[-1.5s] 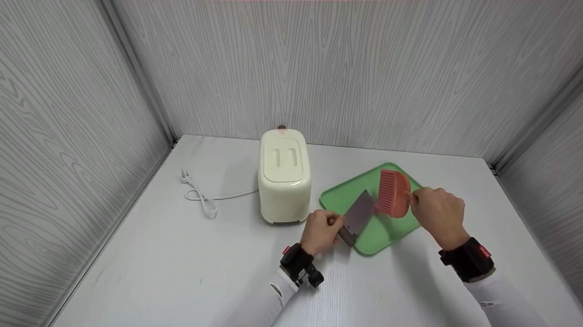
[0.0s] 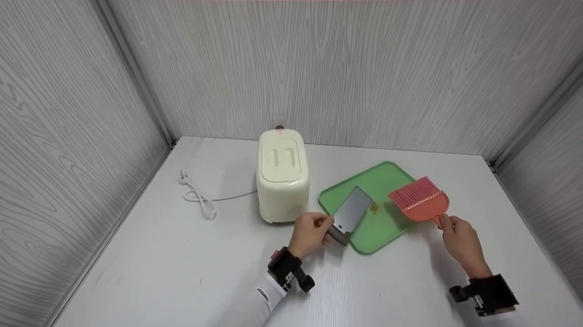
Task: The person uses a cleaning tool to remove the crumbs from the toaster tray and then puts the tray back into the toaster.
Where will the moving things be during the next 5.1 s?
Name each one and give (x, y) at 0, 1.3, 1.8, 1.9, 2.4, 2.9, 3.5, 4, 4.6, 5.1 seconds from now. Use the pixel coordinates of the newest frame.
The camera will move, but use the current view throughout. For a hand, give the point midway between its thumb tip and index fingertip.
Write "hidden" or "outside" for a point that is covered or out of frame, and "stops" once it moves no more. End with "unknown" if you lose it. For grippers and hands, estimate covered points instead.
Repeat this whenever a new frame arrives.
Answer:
orange hand brush with pink bristles: (424, 204) (472, 229) (472, 234) (471, 235) (468, 236) stops
gray metal crumb tray: (350, 215) (336, 217) stops
left hand: (330, 217) (317, 219) stops
right hand: (436, 217) (483, 243) (483, 247) (482, 248) (481, 250) (479, 256) (477, 258) (467, 243) (402, 229) (365, 227)

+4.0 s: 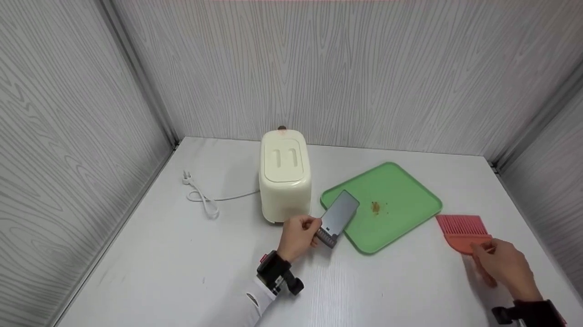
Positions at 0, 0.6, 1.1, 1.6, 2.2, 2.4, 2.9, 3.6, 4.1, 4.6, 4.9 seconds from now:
gray metal crumb tray: (338, 218) (338, 216) (340, 217) (340, 216) (340, 213) (340, 212) (339, 215) (326, 236) (316, 247) (311, 252) (305, 255)
left hand: (318, 218) (319, 218) (320, 219) (322, 220) (323, 220) (324, 221) (322, 218) (296, 203) (287, 188) (288, 184) (289, 184)
right hand: (469, 243) (404, 229) (367, 227) (338, 233) (327, 232) (327, 230) (329, 234) (322, 256) (314, 269) (310, 276) (304, 279)

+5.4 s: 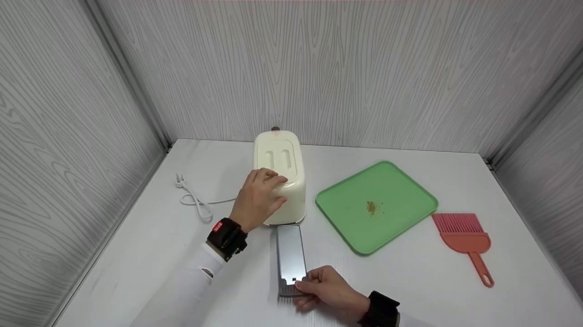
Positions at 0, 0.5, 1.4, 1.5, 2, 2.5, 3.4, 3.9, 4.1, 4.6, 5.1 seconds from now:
gray metal crumb tray: (291, 259) (288, 258) (286, 251) (286, 251) (284, 246) (283, 242) (282, 238) (282, 235) stops
right hand: (292, 283) (288, 282) (284, 273) (284, 272) (283, 265) (282, 257) (280, 245) (280, 238) (279, 236) (280, 233) (279, 231)

